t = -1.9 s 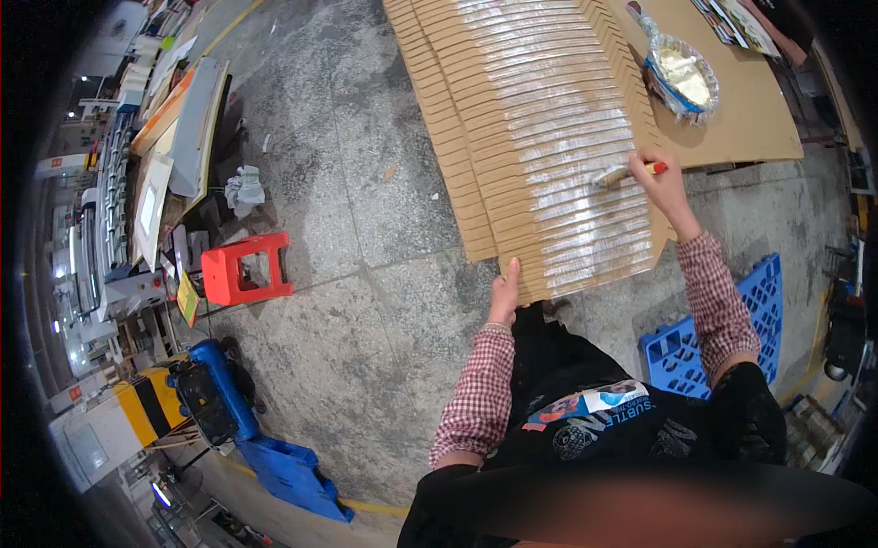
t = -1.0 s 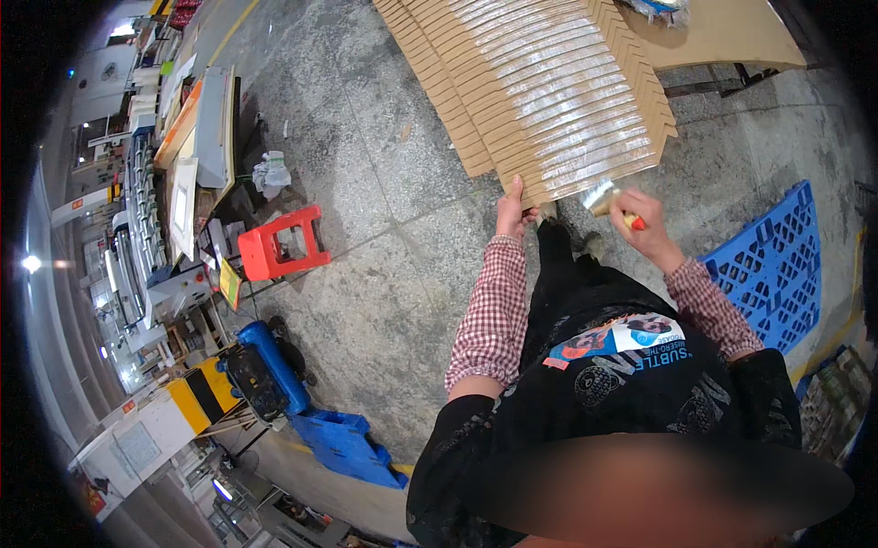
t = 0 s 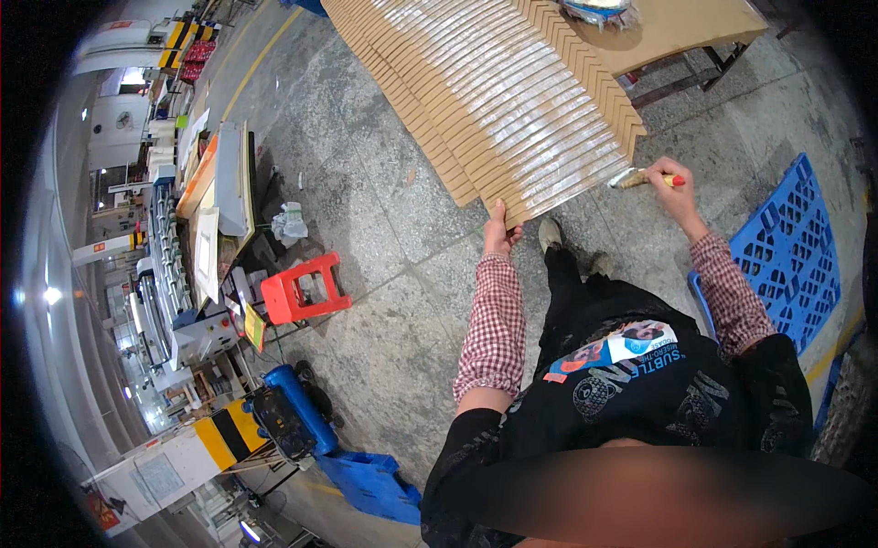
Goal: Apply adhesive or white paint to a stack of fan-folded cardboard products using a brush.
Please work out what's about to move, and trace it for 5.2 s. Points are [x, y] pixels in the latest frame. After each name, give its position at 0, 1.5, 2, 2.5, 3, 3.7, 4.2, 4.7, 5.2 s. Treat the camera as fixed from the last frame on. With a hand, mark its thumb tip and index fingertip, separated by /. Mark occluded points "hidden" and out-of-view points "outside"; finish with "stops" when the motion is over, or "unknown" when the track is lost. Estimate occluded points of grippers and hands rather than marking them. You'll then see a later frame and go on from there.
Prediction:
paintbrush with red-tipped handle: [642, 177] [566, 103] outside [420, 19] outside outside [613, 22] [571, 222] [557, 200]
left hand: [498, 196]/[515, 210] [506, 202]/[519, 213] [507, 205]/[522, 220] [513, 210]/[527, 226] [512, 213]/[523, 222] [515, 217]/[527, 229] [501, 205]/[515, 214] [500, 195]/[514, 209] [504, 192]/[519, 206]
right hand: [649, 167]/[652, 173] [576, 105]/[579, 102] outside [412, 21]/[422, 19] outside outside [619, 10]/[621, 13] [570, 225]/[576, 221] [562, 213]/[567, 210]

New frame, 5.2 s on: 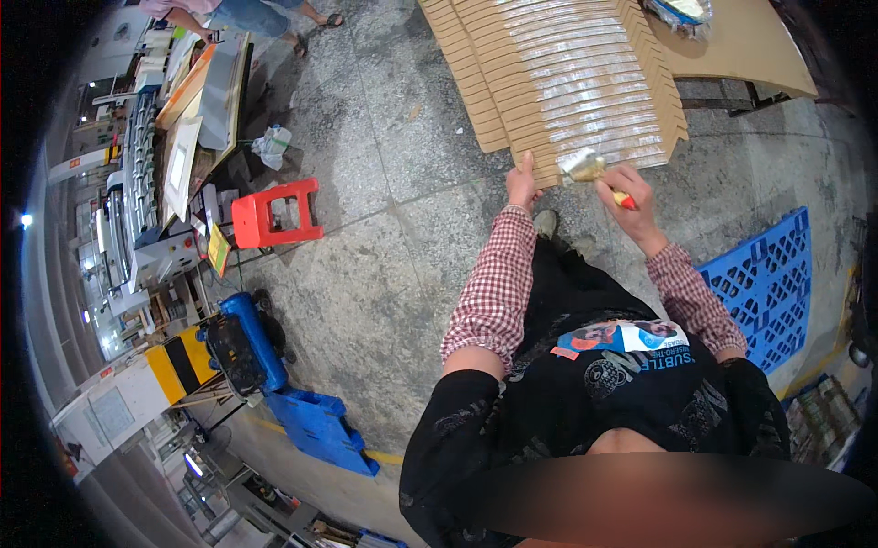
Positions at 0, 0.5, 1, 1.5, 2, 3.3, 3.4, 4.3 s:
paintbrush with red-tipped handle: [597, 175] [648, 200] [668, 161] [682, 185] [675, 151] [589, 125] [582, 111] [630, 52]
left hand: [527, 151]/[537, 169] [522, 155]/[533, 174] [517, 156]/[525, 175] [521, 160]/[530, 181] [522, 165]/[531, 188] [534, 161]/[546, 184] [535, 159]/[547, 182] [466, 177]/[476, 178]
right hand: [599, 189]/[604, 188] [653, 197]/[656, 199] [679, 173]/[680, 176] [689, 178]/[691, 183] [683, 142]/[685, 151] [585, 142]/[593, 140] [580, 125]/[588, 124] [637, 53]/[643, 60]

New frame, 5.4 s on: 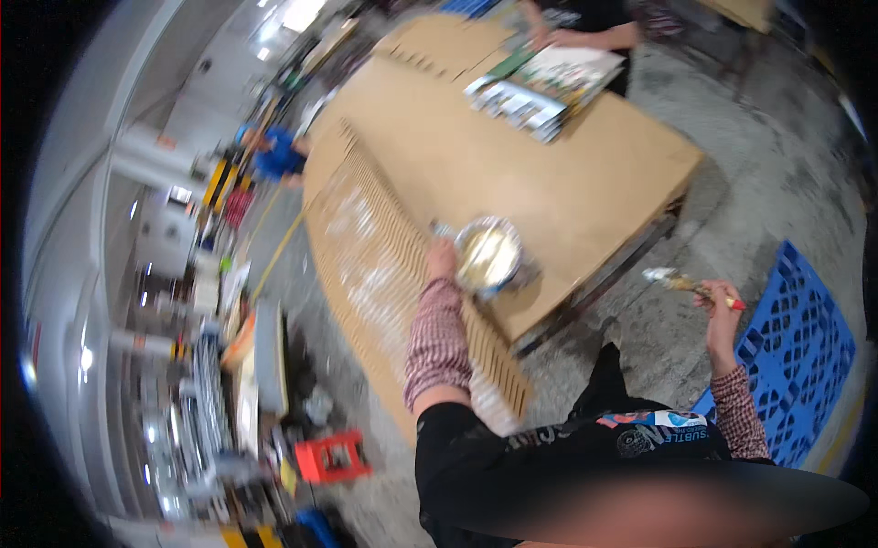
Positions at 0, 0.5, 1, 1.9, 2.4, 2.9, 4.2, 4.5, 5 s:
paintbrush with red-tipped handle: [689, 285] [699, 218] [721, 155] [808, 105] [820, 79] hidden hidden hidden [772, 11]
plastic-lined blue scoop of glue: [487, 255] [495, 269] [515, 240] [727, 71] [749, 15] [759, 3] stops
left hand: [449, 250]/[450, 246] [453, 254]/[452, 247] [534, 288]/[534, 290] [736, 110]/[733, 113] [749, 31]/[748, 33] [761, 15]/[760, 15] [752, 9]/[747, 6] [754, 17]/[752, 9] [720, 29]/[713, 24]
right hand: [717, 283]/[709, 287] [725, 216]/[719, 220] [741, 154]/[737, 157] [823, 111]/[820, 109] unknown

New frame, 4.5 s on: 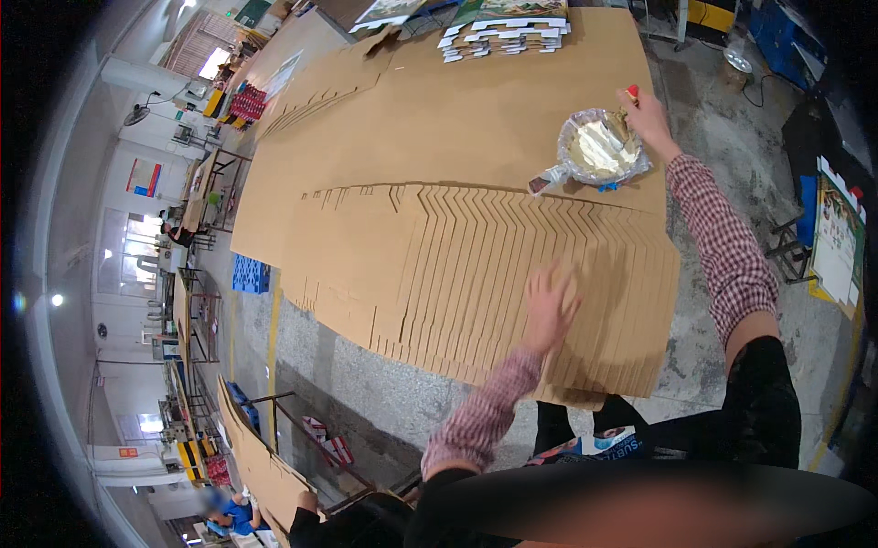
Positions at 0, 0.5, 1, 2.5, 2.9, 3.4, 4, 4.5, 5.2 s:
paintbrush with red-tipped handle: [624, 118] [621, 120] [631, 119] [441, 249] [476, 281] [426, 287] [457, 307] [435, 302] [426, 303]
left hand: [578, 297]/[573, 266] [494, 428]/[479, 419] [479, 417]/[464, 410] [411, 306]/[393, 299] stops
right hand: [621, 91]/[626, 96] [614, 96]/[625, 106] [632, 86]/[633, 95] [451, 245]/[458, 242] [469, 272]/[479, 272] [425, 283]/[434, 287] [457, 307]/[463, 303] [428, 294]/[432, 292] [425, 300]/[427, 298]

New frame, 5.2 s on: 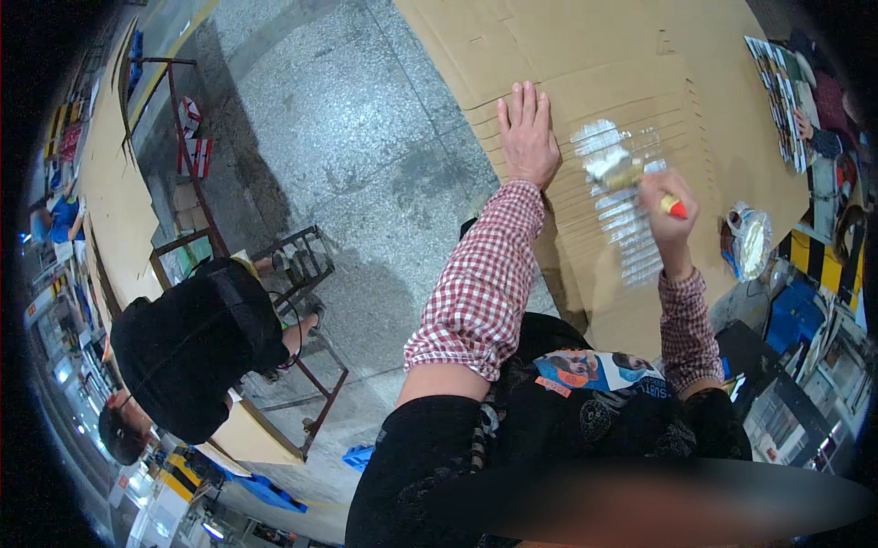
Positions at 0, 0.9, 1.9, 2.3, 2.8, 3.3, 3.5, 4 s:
paintbrush with red-tipped handle: [635, 181] [682, 145] [696, 131] [702, 153] [683, 143] [669, 189] [695, 243] [712, 142]
left hand: [545, 127]/[542, 95] [537, 129]/[538, 97] [533, 130]/[535, 96] [531, 130]/[532, 96] [531, 128]/[533, 94] [529, 121]/[534, 90] [529, 119]/[525, 87] [548, 170]/[519, 143]
right hand: [640, 179]/[644, 181] [699, 140]/[691, 148] [722, 127]/[711, 130] [719, 134]/[710, 141] [705, 149]/[695, 160] [678, 189]/[678, 195] [712, 246]/[707, 243] [723, 142]/[715, 140]

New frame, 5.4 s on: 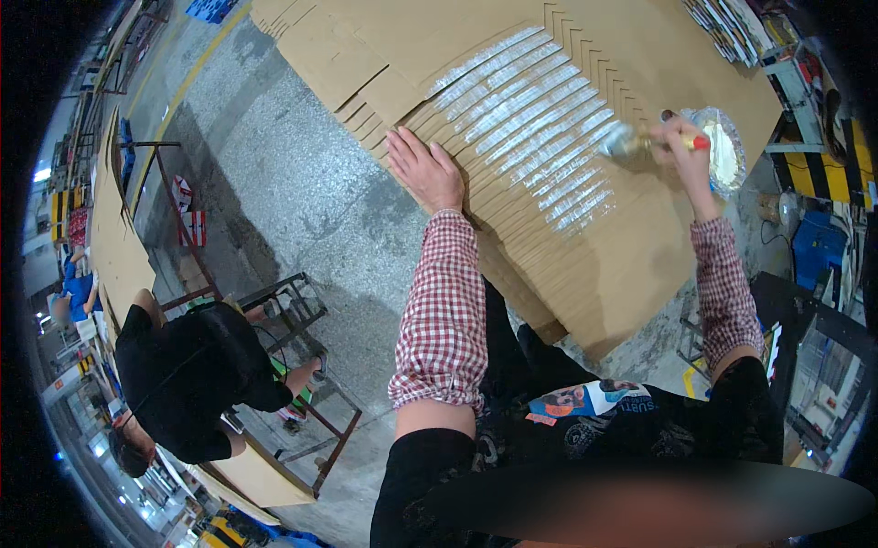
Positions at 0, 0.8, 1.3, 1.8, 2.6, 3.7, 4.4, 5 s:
paintbrush with red-tipped handle: [648, 141] [584, 103] [533, 112] [496, 103] [588, 252] [626, 243] [609, 240] [614, 146]
right hand: [663, 128]/[657, 133] [578, 73]/[583, 88] [532, 101]/[541, 117] [499, 95]/[514, 102] [590, 241]/[593, 244] [633, 236]/[638, 240] [614, 242]/[618, 240] [621, 142]/[625, 150]

